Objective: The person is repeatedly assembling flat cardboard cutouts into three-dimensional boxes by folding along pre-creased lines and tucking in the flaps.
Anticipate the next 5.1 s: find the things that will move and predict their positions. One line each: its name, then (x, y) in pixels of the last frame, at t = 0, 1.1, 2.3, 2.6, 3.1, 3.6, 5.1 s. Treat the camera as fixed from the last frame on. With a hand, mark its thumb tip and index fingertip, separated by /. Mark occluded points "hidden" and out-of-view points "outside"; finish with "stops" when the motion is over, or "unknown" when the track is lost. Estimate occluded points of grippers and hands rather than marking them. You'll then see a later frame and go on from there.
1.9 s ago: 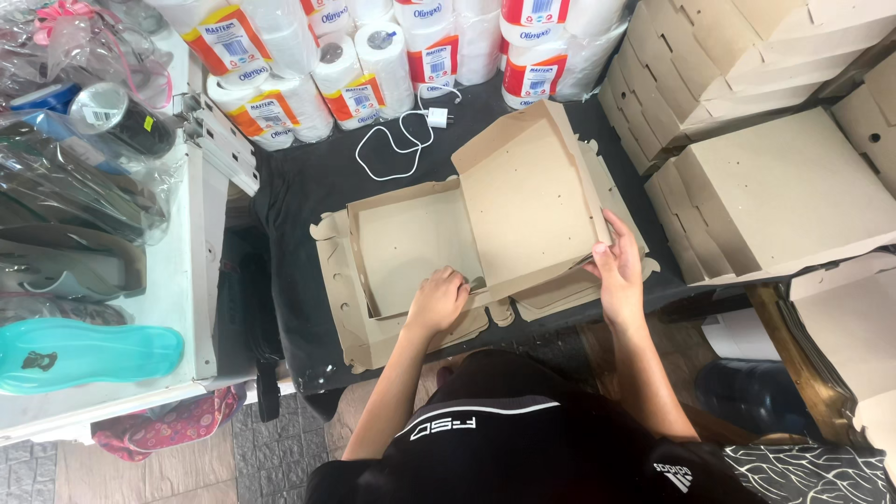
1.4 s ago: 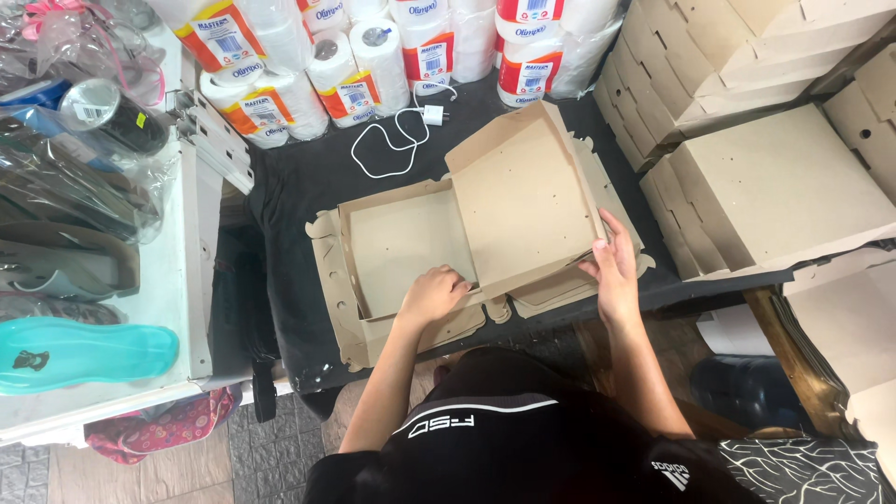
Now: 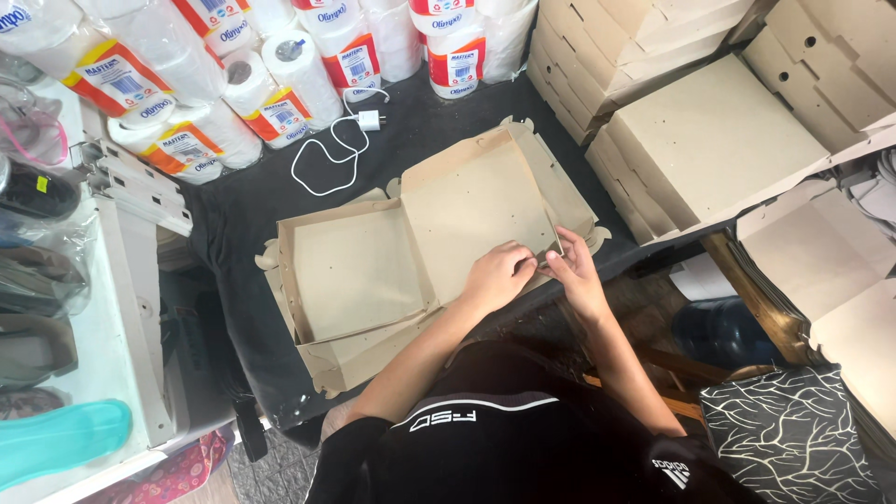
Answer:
left hand: (535, 261)/(532, 264) (483, 163)/(489, 157) (486, 165)/(489, 153) (456, 174)/(454, 156) (400, 204)/(386, 202) (374, 214)/(379, 212) (382, 218)/(382, 207)
right hand: (551, 254)/(557, 227) (583, 252)/(568, 233) (594, 251)/(573, 245) (596, 244)/(582, 236) (548, 248)/(570, 225) (535, 256)/(564, 228) (552, 263)/(558, 244)

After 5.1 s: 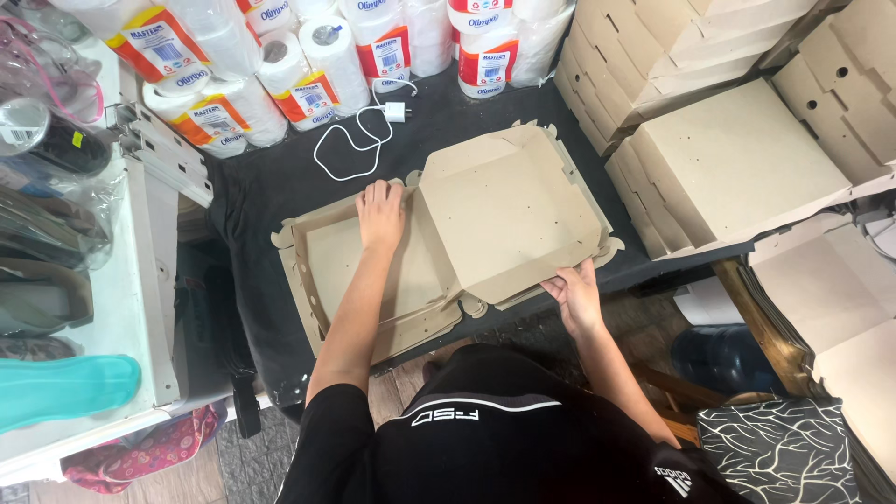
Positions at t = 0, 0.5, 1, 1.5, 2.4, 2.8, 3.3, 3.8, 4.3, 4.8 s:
left hand: (395, 208)/(396, 198) (365, 220)/(358, 204) (303, 257)/(293, 238) (297, 275)/(291, 248) (314, 266)/(313, 255) (320, 304)/(334, 305) (319, 322)/(325, 330) (332, 316)/(333, 325) (321, 332)/(324, 334) (326, 330)/(324, 331)
right hand: (559, 268)/(567, 250) (577, 262)/(605, 243) (528, 257)/(532, 234) (451, 301)/(443, 287) (430, 318)/(424, 303) (427, 317)/(421, 303) (425, 315)/(419, 300) (423, 317)/(418, 303) stops

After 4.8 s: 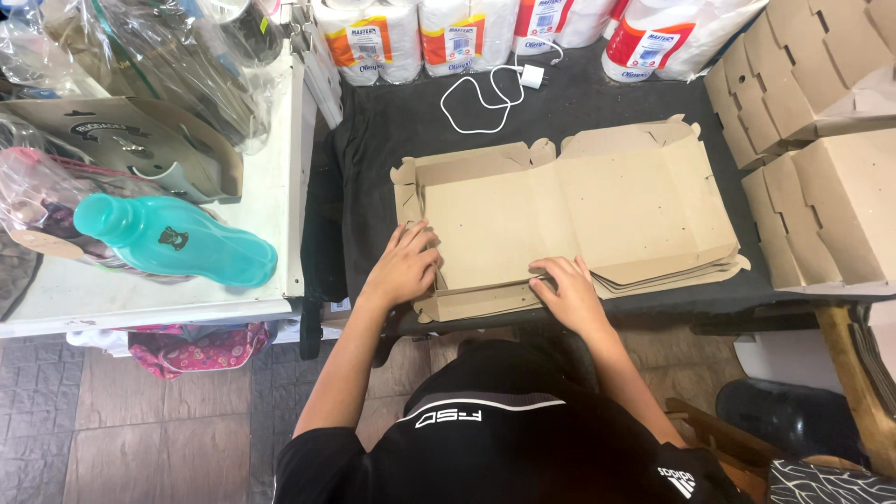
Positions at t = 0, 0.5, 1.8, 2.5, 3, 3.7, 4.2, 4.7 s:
left hand: (436, 268)/(432, 269) (432, 259)/(425, 251) (440, 196)/(427, 175) (571, 189)/(563, 160) (573, 195)/(562, 165) (619, 213)/(616, 199) (689, 246)/(687, 234) (707, 271)/(707, 257)
right hand: (533, 283)/(529, 267) (533, 298)/(533, 297) (545, 297)/(539, 283) (579, 298)/(575, 276) (584, 303)/(578, 278) (801, 279)/(822, 263) (824, 288)/(884, 260) (837, 279)/(885, 260)

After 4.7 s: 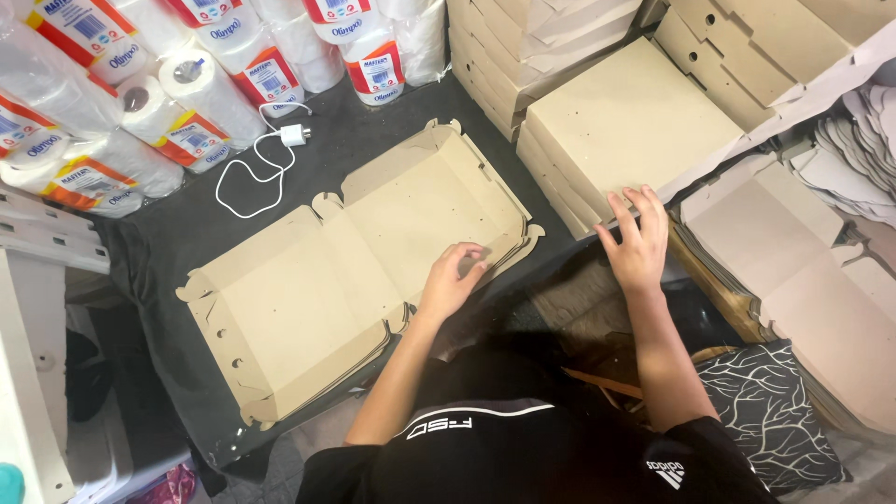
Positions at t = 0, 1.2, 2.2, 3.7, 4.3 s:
brown cardboard pizza box: (631, 126) (526, 169) (425, 210) (423, 195) (424, 190)
left hand: (484, 265)/(483, 251) (478, 266)/(459, 220) (441, 255)/(412, 220) (456, 248)/(421, 212) (460, 243)/(425, 238)
right hand: (595, 221)/(611, 195) (557, 257)/(593, 209) (485, 259)/(481, 218) (470, 237)/(468, 194) (474, 239)/(490, 177)

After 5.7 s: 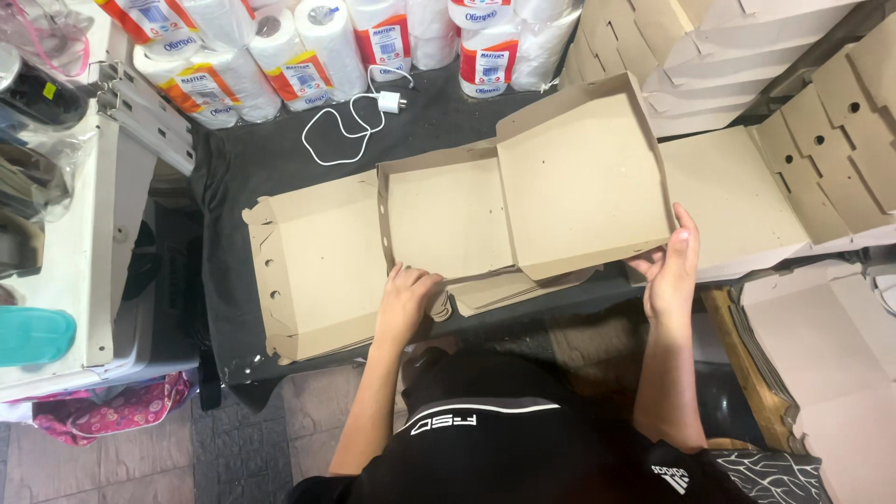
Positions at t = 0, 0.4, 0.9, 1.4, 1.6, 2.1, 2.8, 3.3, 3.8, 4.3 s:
brown cardboard pizza box: (511, 200) (510, 201) (492, 191) (457, 219) (455, 220) (450, 222) (447, 222) (447, 224) (441, 226) (408, 236)
left hand: (435, 289)/(441, 280) (409, 282)/(418, 279) (389, 284)/(400, 278) (430, 294)/(431, 291) (440, 288)/(436, 286) (441, 281)/(438, 282) (438, 276)/(437, 274) (446, 281)/(442, 277) (452, 278)/(438, 282) (460, 267)/(451, 265)
right hand: (692, 235)/(680, 211) (694, 236)/(680, 213) (681, 239)/(664, 212) (620, 241)/(605, 221) (617, 240)/(601, 219) (611, 239)/(595, 220) (606, 242)/(592, 225) (608, 245)/(592, 228) (599, 248)/(586, 235) (555, 263)/(550, 245)

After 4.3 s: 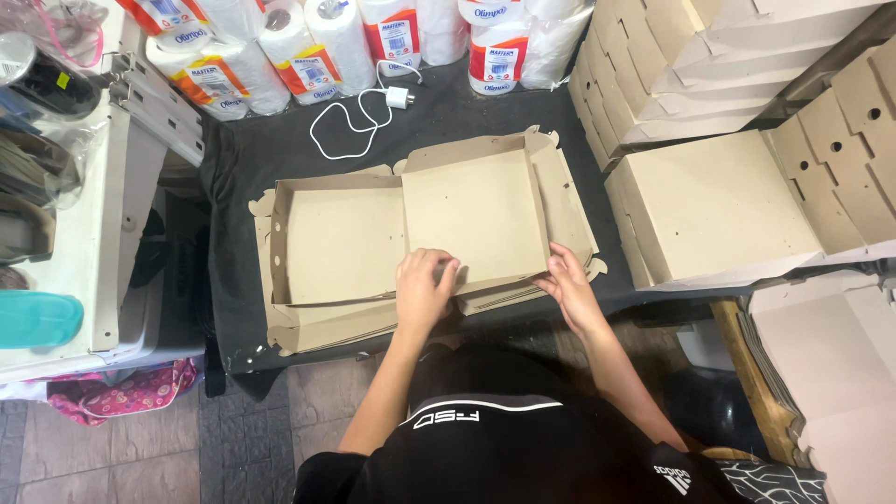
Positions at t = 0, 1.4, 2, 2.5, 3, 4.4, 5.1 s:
left hand: (459, 264)/(451, 261) (516, 281)/(507, 284) (521, 268)/(511, 260) (484, 169)/(483, 140) (498, 165)/(495, 163) (489, 161)/(491, 157) (422, 168)/(425, 146)
right hand: (556, 262)/(552, 245) (532, 273)/(534, 251) (561, 265)/(549, 248) (561, 274)/(554, 256) (558, 278)/(553, 258) (574, 262)/(563, 244) (573, 255)/(570, 236)

